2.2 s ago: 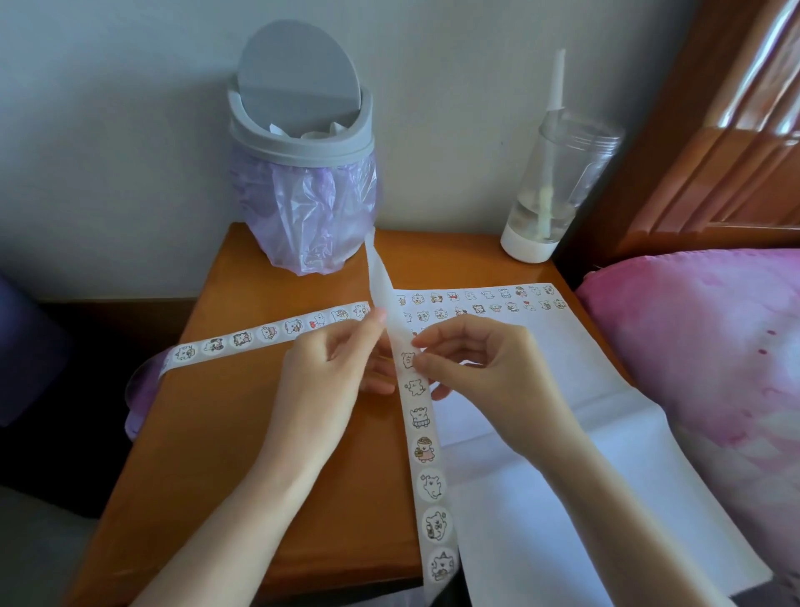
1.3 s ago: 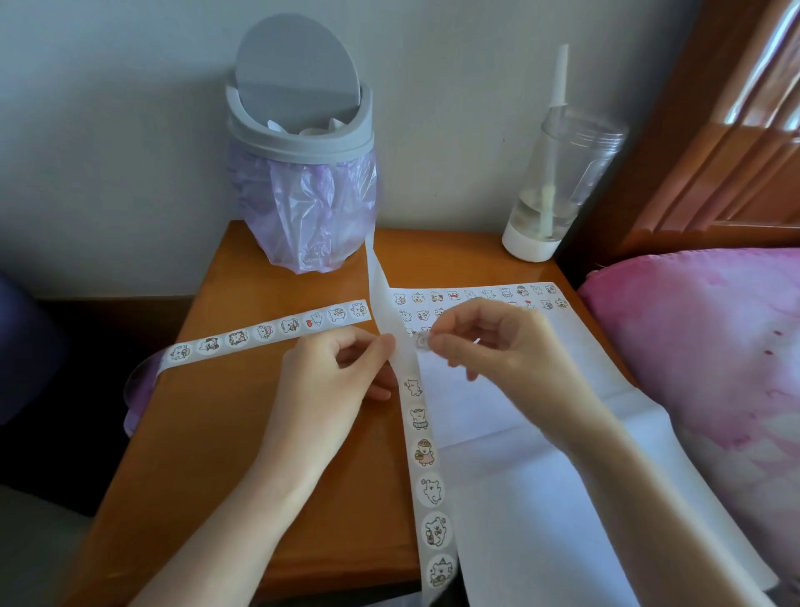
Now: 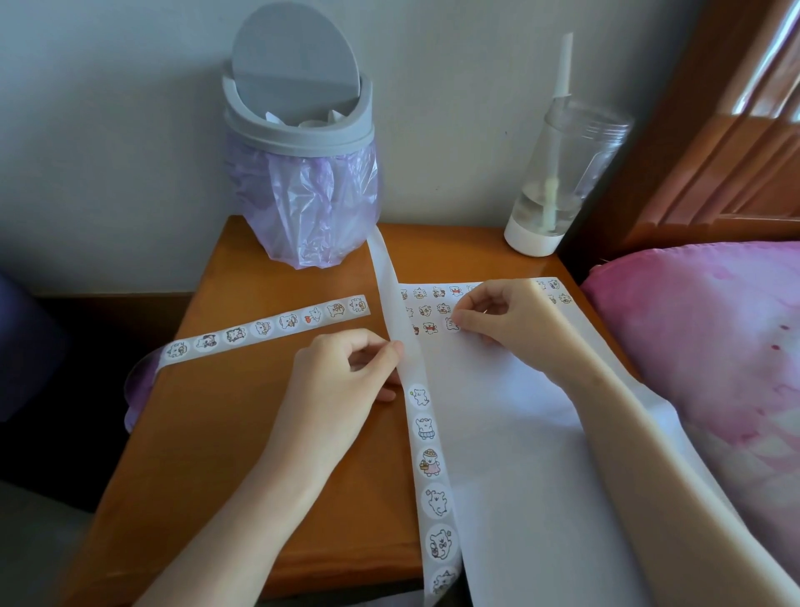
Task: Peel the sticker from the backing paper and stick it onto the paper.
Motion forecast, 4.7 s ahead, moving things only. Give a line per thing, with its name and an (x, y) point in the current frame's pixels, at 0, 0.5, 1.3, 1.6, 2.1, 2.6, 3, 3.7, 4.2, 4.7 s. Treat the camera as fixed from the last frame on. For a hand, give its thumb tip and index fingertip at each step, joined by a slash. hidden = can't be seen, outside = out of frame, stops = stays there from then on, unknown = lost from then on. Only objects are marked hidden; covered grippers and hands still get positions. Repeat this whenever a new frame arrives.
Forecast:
round white cat sticker: (420, 397) (420, 396) (420, 398) (419, 398) (417, 392) (408, 357) (405, 350) (435, 314) (476, 315) (471, 320)
round sticker of cat in blue: (425, 428) (425, 428) (425, 429) (426, 429) (423, 423) (413, 388) (409, 378) (410, 386) (416, 401) (415, 401)
round brown and pink cartoon sticker: (430, 463) (430, 463) (430, 465) (431, 464) (428, 458) (418, 423) (413, 409) (414, 416) (419, 431) (419, 431)
round pale cartoon cat sticker: (436, 502) (436, 502) (435, 504) (435, 504) (434, 495) (425, 459) (419, 443) (420, 451) (423, 465) (424, 465)
round brown-outlined cat sticker: (440, 543) (440, 543) (440, 545) (439, 545) (438, 537) (430, 498) (423, 479) (426, 488) (426, 503) (426, 504)
left hand: (396, 342)/(412, 357) (397, 341)/(411, 357) (400, 342)/(412, 362) (400, 342)/(412, 362) (395, 335)/(408, 349) (378, 306)/(391, 326) (394, 317)/(413, 339) (394, 328)/(410, 345) (401, 343)/(419, 358) (403, 342)/(419, 362)
right hand: (453, 315)/(455, 317) (448, 317)/(450, 318) (432, 312)/(459, 299) (443, 305)/(459, 298) (447, 293)/(449, 302) (415, 357)/(415, 343) (410, 345)/(409, 338) (442, 313)/(443, 312) (476, 308)/(478, 312) (468, 311)/(474, 314)

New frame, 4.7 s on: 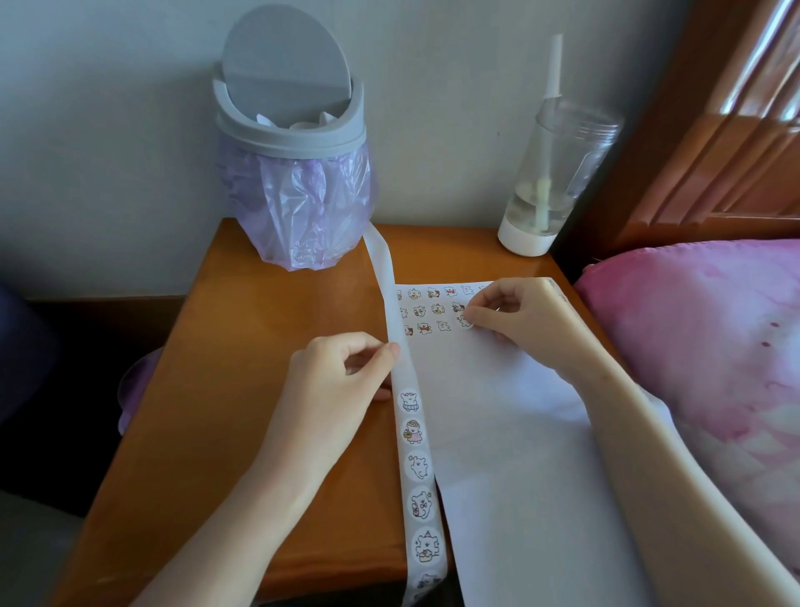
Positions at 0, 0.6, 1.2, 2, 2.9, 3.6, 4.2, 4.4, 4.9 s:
round sticker of cat in blue: (409, 402) (409, 402) (409, 401) (408, 402) (403, 386) (386, 358) (397, 342) (396, 343) (439, 308)
round brown and pink cartoon sticker: (412, 432) (412, 432) (412, 431) (412, 433) (406, 417) (393, 389) (403, 368) (401, 369) (402, 377)
round pale cartoon cat sticker: (418, 466) (417, 466) (417, 465) (417, 467) (413, 451) (401, 422) (410, 397) (409, 398) (408, 407)
round brown-outlined cat sticker: (420, 504) (420, 504) (420, 504) (421, 505) (419, 488) (407, 458) (415, 430) (414, 431) (414, 441)
left hand: (396, 343)/(412, 362) (394, 342)/(410, 361) (395, 342)/(412, 362) (394, 343)/(410, 365) (383, 329)/(399, 346) (364, 299)/(377, 323) (383, 322)/(399, 331) (386, 323)/(399, 329) (383, 330)/(399, 339)
right hand: (462, 311)/(467, 314) (460, 313)/(463, 314) (459, 315)/(462, 314) (455, 310)/(470, 300) (447, 294)/(449, 305) (388, 355)/(395, 336) (400, 335)/(401, 330) (401, 336)/(401, 332) (442, 305)/(445, 303)

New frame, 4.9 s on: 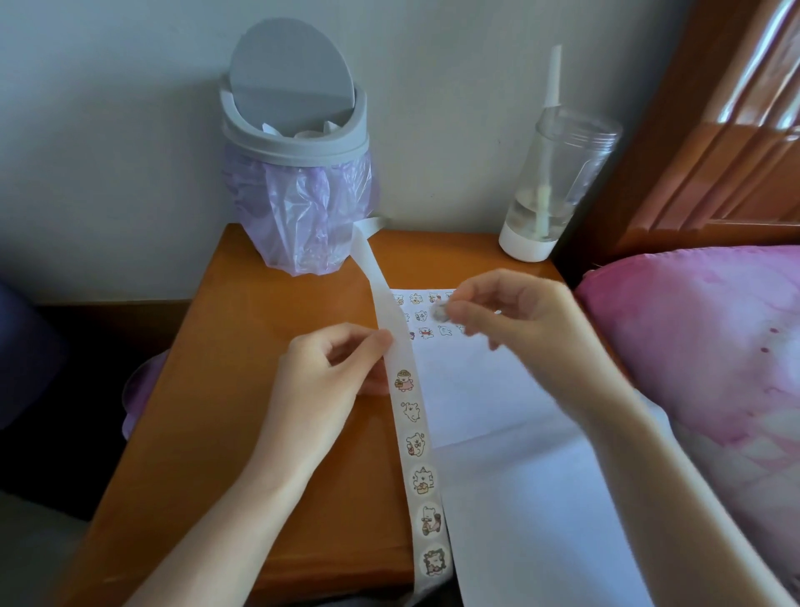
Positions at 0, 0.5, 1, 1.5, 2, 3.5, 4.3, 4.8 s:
round sticker of cat in blue: (440, 313) (489, 319) (484, 324) (482, 325) (481, 326) hidden hidden hidden
round brown and pink cartoon sticker: (404, 380) (410, 400) (411, 401) (411, 401) (411, 403) (386, 359) (396, 350) (408, 338)
round pale cartoon cat sticker: (410, 411) (415, 431) (416, 431) (415, 431) (416, 433) (395, 388) (405, 374) (414, 363)
round brown-outlined cat sticker: (415, 444) (417, 463) (418, 464) (418, 464) (417, 466) (401, 421) (411, 403) (424, 390)
left hand: (385, 335)/(401, 343) (395, 350)/(412, 360) (396, 349)/(411, 361) (395, 350)/(410, 362) (396, 351)/(409, 367) (366, 310)/(379, 325) (384, 314)/(404, 342) (384, 324)/(400, 340)
right hand: (443, 310)/(446, 308) (490, 310)/(491, 310) (482, 315)/(483, 316) (480, 315)/(482, 316) (474, 318)/(484, 316) (389, 356)/(392, 342) (403, 344)/(402, 345) (406, 329)/(411, 330)

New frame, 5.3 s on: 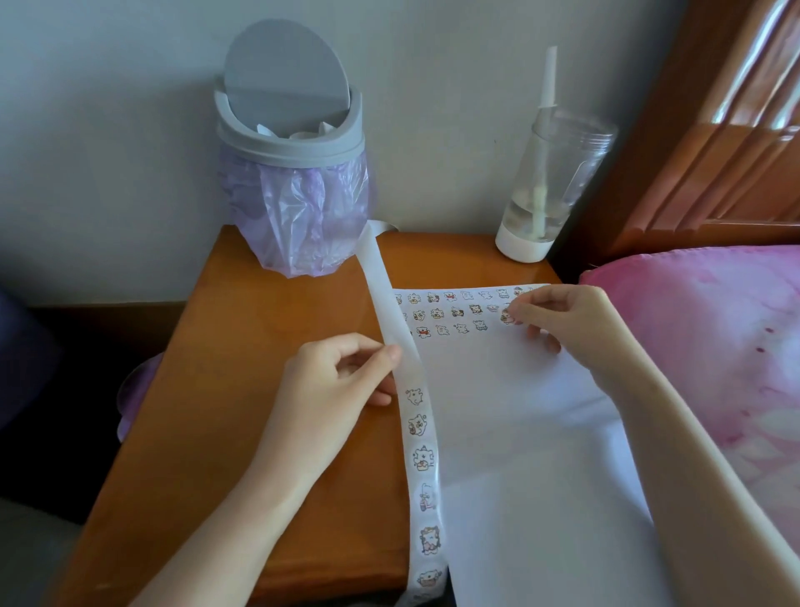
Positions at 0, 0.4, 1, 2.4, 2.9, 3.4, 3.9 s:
long sticker backing strip: (412, 388) (414, 393) (415, 395) (413, 397) (412, 397) (395, 390) (397, 389)
round pale cartoon cat sticker: (414, 397) (417, 405) (417, 407) (416, 412) (415, 412) (392, 375) (388, 354)
round brown-outlined cat sticker: (418, 426) (419, 434) (418, 436) (418, 439) (417, 439) (399, 405) (397, 383)
left hand: (394, 348)/(407, 360) (399, 354)/(411, 371) (400, 354)/(411, 369) (402, 356)/(408, 378) (401, 355)/(407, 376) (372, 324)/(386, 340) (368, 308)/(394, 338)
right hand: (510, 305)/(508, 311) (501, 310)/(501, 314) (497, 311)/(500, 313) (493, 315)/(510, 297) (491, 308)/(506, 302) (431, 300)/(438, 306) (391, 349)/(393, 345)

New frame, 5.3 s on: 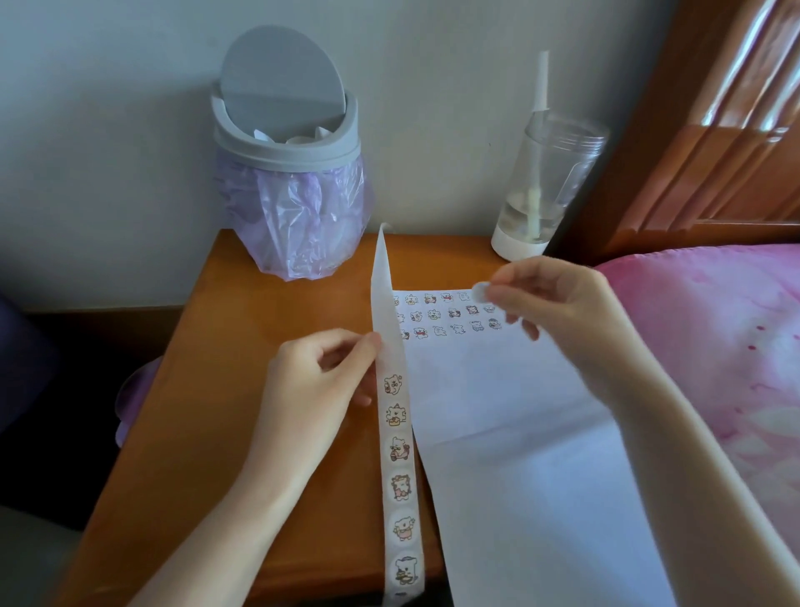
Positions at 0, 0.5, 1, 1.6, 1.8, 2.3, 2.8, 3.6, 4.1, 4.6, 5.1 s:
round pale cartoon cat sticker: (481, 293) (517, 318) stops
round brown-outlined cat sticker: (392, 384) (394, 394) (395, 395) (395, 394) (395, 394) (396, 394) (395, 392) (384, 365) (396, 352) (390, 355) (506, 290)
left hand: (377, 334)/(390, 353) (381, 344)/(392, 349) (381, 345)/(392, 350) (382, 343)/(394, 349) (383, 343)/(391, 350) (381, 343)/(392, 348) (380, 342)/(390, 348) (361, 317)/(375, 328) (383, 324)/(399, 344) (379, 328)/(395, 348) (381, 336)/(398, 358)
right hand: (479, 292)/(488, 288) (517, 313)/(517, 311) (513, 314)/(513, 312) (510, 315)/(512, 312) (506, 316)/(512, 313) (510, 308)/(516, 303) (502, 309)/(515, 303) (387, 363)/(393, 354) (401, 352)/(400, 343) (391, 347)/(395, 346) (506, 287)/(507, 287)

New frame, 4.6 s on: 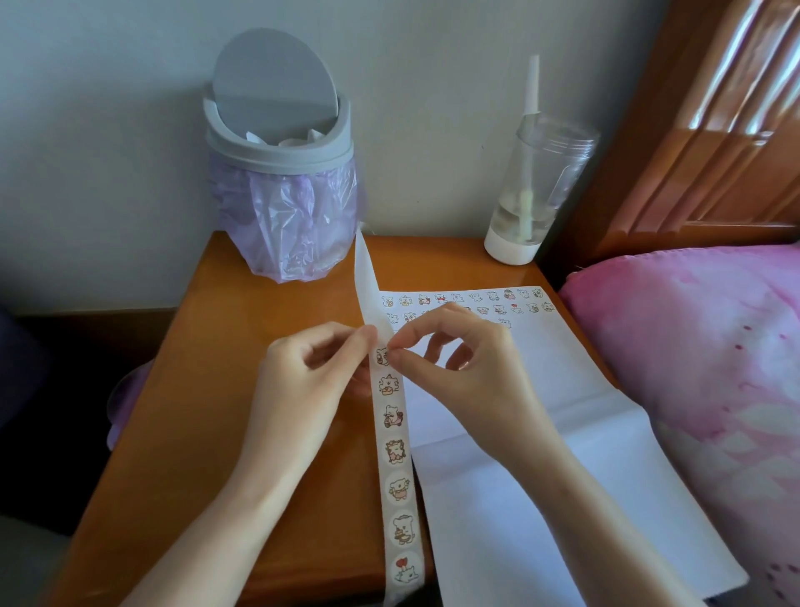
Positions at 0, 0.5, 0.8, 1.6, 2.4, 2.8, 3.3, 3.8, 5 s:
round brown-outlined cat sticker: (382, 357) (499, 292) (529, 312) (524, 321) stops
left hand: (371, 329)/(388, 349) (374, 338)/(391, 359) (381, 347)/(398, 361) (380, 354)/(396, 364) (381, 353)/(395, 365) (384, 354)/(395, 365) (386, 355)/(396, 366) (385, 356)/(394, 369) (353, 309)/(372, 338)
right hand: (383, 348)/(387, 348) (497, 288)/(498, 288) (535, 302)/(532, 308) (524, 311)/(523, 311) (524, 312)/(524, 312) (521, 315)/(525, 315) (526, 305)/(535, 297) (514, 311)/(531, 303) (383, 360)/(386, 350)

